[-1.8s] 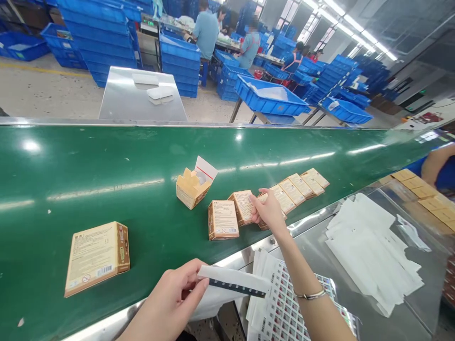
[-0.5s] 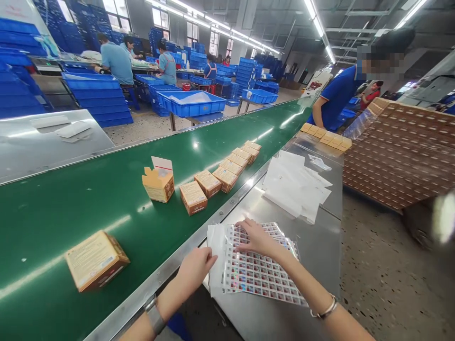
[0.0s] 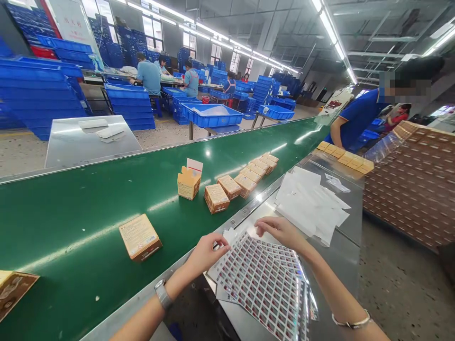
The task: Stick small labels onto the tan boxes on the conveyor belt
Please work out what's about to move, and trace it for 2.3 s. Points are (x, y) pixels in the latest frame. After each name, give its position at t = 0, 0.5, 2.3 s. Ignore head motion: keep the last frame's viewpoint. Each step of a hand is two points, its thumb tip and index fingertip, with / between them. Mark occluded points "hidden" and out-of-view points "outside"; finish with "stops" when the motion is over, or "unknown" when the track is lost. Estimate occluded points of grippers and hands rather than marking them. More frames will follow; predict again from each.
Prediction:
sheet of small shiny labels: (263, 284) (264, 291) outside
tan box: (13, 290) (13, 290) outside
left hand: (229, 246)/(229, 247) (225, 256)/(224, 256) outside
right hand: (259, 222)/(256, 231) (241, 218)/(240, 215) unknown

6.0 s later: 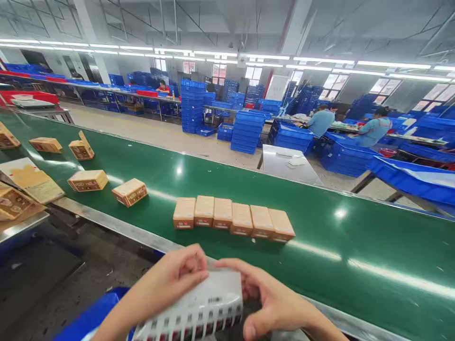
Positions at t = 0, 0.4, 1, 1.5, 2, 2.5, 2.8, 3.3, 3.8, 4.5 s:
sheet of small shiny labels: (196, 311) outside (390, 323) (360, 290) (351, 296) (344, 300) (357, 307) (394, 296) (387, 295) (377, 333)
tan box: (282, 224) (282, 224) (282, 224) (282, 224) (282, 224) (348, 238) (359, 236) outside stops
tan box: (262, 222) (262, 222) (262, 222) (262, 222) (262, 222) (262, 222) (262, 222) (262, 222) (262, 222) (381, 256)
left hand: (209, 272)/(202, 278) outside/(407, 301) (375, 280)/(375, 285) (350, 270)/(353, 276) unknown
right hand: outside/(215, 269) (436, 320)/(402, 295) (395, 283)/(387, 285) (372, 260)/(364, 258) (388, 234)/(374, 234) (360, 232)/(351, 234) (367, 236)/(359, 241) (404, 239)/(400, 237) (414, 277)/(400, 268) (405, 245)/(402, 254)

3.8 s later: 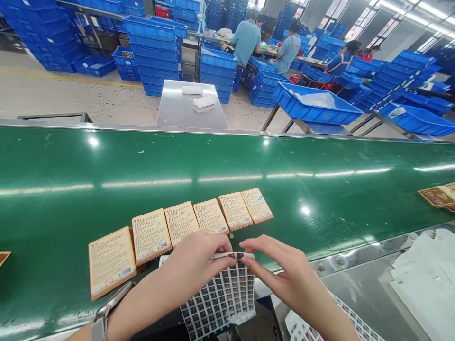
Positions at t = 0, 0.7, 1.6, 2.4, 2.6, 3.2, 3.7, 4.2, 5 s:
sheet of small shiny labels: (219, 296) (234, 292) (212, 317) outside outside (182, 315) (206, 299) (233, 322) (217, 308)
tan box: (235, 210) (251, 204) (274, 205) (279, 227) stops
tan box: (211, 218) (211, 218) (211, 218) (192, 256) (208, 248) (208, 248) (237, 237) (313, 228) (313, 228)
tan box: (183, 223) (183, 223) (183, 223) (164, 258) (181, 252) stops
tan box: (151, 235) (151, 235) (151, 235) (138, 256) (157, 249) stops
tan box: (112, 261) (112, 261) (112, 261) (110, 251) (133, 247) stops
left hand: (234, 257)/(226, 264) (249, 258)/(247, 251) outside (150, 337)/(139, 339) outside/(145, 338) (190, 308)/(186, 314) (217, 300)/(220, 293) (236, 313)/(233, 312) (224, 295)/(218, 297)
right hand: (246, 257)/(238, 250) (261, 198)/(262, 203) (268, 207)/(269, 184) (192, 275)/(184, 239) (161, 334)/(154, 314) (226, 272)/(224, 278) (249, 229)/(248, 231) (247, 269)/(243, 256) (270, 251)/(269, 256)

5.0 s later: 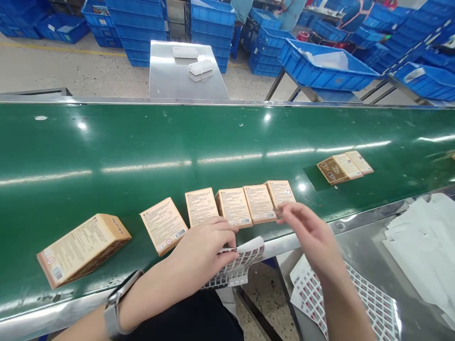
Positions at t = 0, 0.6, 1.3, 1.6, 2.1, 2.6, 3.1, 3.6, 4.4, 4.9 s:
sheet of small shiny labels: (231, 265) (249, 254) (241, 276) (237, 272) (252, 257) (259, 256) (260, 260) (253, 278) (224, 279) (162, 304)
tan box: (282, 195) (282, 195) (282, 195) (282, 195) (282, 195) (282, 195) (358, 173) (382, 177) stops
tan box: (259, 203) (273, 198) (368, 179) stops
tan box: (234, 207) (234, 207) (234, 207) (234, 207) (286, 193) (294, 191) (302, 187) (316, 185) (368, 169) (368, 169)
tan box: (203, 207) (203, 207) (203, 207) (203, 207) (203, 207) (203, 207) (203, 207) (301, 185) (257, 214) (202, 220)
tan box: (164, 225) (164, 225) (164, 225) (164, 225) (238, 204) (261, 197) (300, 194) (300, 194) (232, 207) (210, 194)
tan box: (84, 248) (84, 248) (84, 248) (84, 248) (84, 248) (84, 248) (84, 248) (84, 248) (208, 219) (195, 206)
left hand: (237, 255)/(231, 257) (249, 254)/(246, 254) (264, 270)/(248, 256) (253, 260)/(249, 253) (247, 250)/(249, 256) (258, 245)/(258, 251) (266, 251)/(265, 257) (239, 265)/(242, 268) (207, 279)/(212, 270) (147, 298)/(158, 288)
right hand: (280, 214)/(278, 219) (276, 189)/(281, 195) (268, 254)/(262, 254) (269, 252)/(258, 253) (303, 182)/(304, 190) (302, 181)/(308, 184) (333, 172)/(340, 178) (316, 196)/(309, 163) (259, 224)/(248, 189) (200, 253)/(186, 232)

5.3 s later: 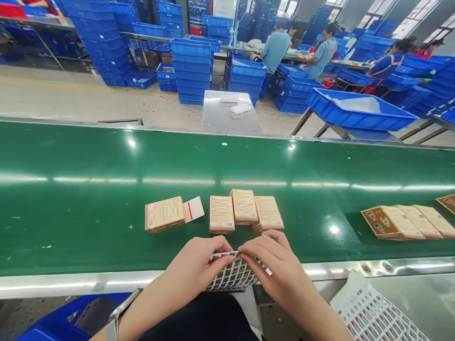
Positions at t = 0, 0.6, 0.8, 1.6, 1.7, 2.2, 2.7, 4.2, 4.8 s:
sheet of small shiny labels: (235, 272) (267, 268) (275, 267) (298, 260) (294, 254) (290, 250) (298, 247) (316, 252) (331, 253)
tan box: (269, 213) (285, 205) (291, 205) (319, 200) stops
tan box: (244, 207) (244, 207) (244, 207) (244, 207) (244, 207) (244, 207) (244, 207) (244, 207) (349, 193)
left hand: (232, 257)/(231, 264) (276, 250)/(273, 252) (285, 249)/(281, 250) (295, 238)/(290, 239) (290, 239)/(288, 237) (294, 224)/(291, 233) (304, 220)/(301, 230) (327, 216)/(322, 231) (359, 224)/(345, 231)
right hand: (247, 252)/(238, 254) (294, 200)/(288, 204) (298, 201)/(292, 203) (308, 232)/(300, 222) (306, 234)/(299, 225) (309, 228)/(307, 225) (321, 227)/(315, 224) (338, 211)/(332, 210) (366, 194)/(363, 202)

